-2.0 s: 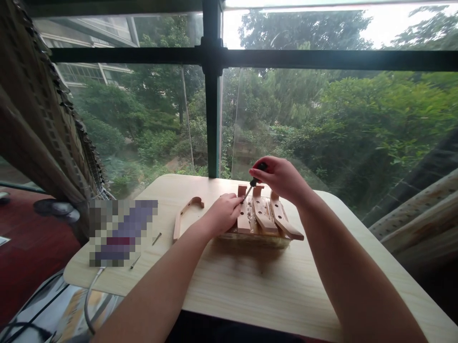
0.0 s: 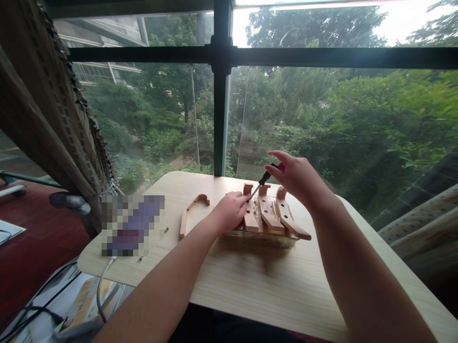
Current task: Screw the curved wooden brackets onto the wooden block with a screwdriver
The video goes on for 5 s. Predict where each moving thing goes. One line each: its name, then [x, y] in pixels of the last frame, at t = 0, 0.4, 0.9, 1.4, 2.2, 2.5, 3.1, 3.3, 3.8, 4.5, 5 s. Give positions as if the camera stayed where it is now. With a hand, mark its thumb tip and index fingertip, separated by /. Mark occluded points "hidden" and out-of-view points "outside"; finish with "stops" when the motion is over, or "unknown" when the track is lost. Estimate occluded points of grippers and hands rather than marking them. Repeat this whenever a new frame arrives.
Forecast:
black-handled screwdriver: [263, 181] [263, 183] [260, 185] [260, 188] [258, 185] [259, 189] [259, 191] [256, 191] [256, 193] [254, 187] [253, 188]
left hand: [246, 201]/[251, 197] [247, 202]/[251, 197] [247, 202]/[252, 198] [246, 202]/[251, 202] [247, 201]/[251, 198] [246, 201]/[251, 197] [247, 201]/[252, 198] [247, 201]/[252, 199] [244, 196]/[250, 196] [256, 194]/[254, 198] [254, 192]/[254, 199]
right hand: [266, 166]/[266, 166] [266, 163]/[273, 176] [262, 168]/[269, 178] [262, 171]/[271, 181] [258, 175]/[258, 173] [264, 176]/[270, 188] [260, 177]/[270, 190] [255, 178]/[268, 187] [255, 183]/[268, 193] [259, 183]/[256, 183] [259, 182]/[255, 180]

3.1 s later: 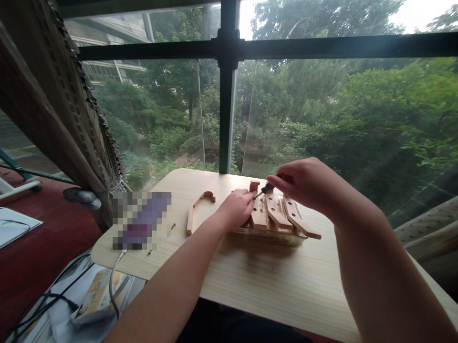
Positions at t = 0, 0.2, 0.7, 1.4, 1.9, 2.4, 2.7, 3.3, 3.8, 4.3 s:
left hand: [253, 199]/[258, 195] [253, 199]/[258, 197] [251, 194]/[256, 194] [263, 192]/[261, 195] [261, 190]/[261, 196] [261, 192]/[261, 197] [255, 194]/[256, 194] stops
right hand: [268, 175]/[278, 188] [262, 175]/[276, 184] [263, 180]/[275, 191] [267, 180]/[263, 180] [267, 179]/[263, 178] [258, 181]/[258, 174] [259, 173]/[258, 170] [257, 180]/[273, 183] [259, 177]/[273, 181] [258, 181]/[262, 179]

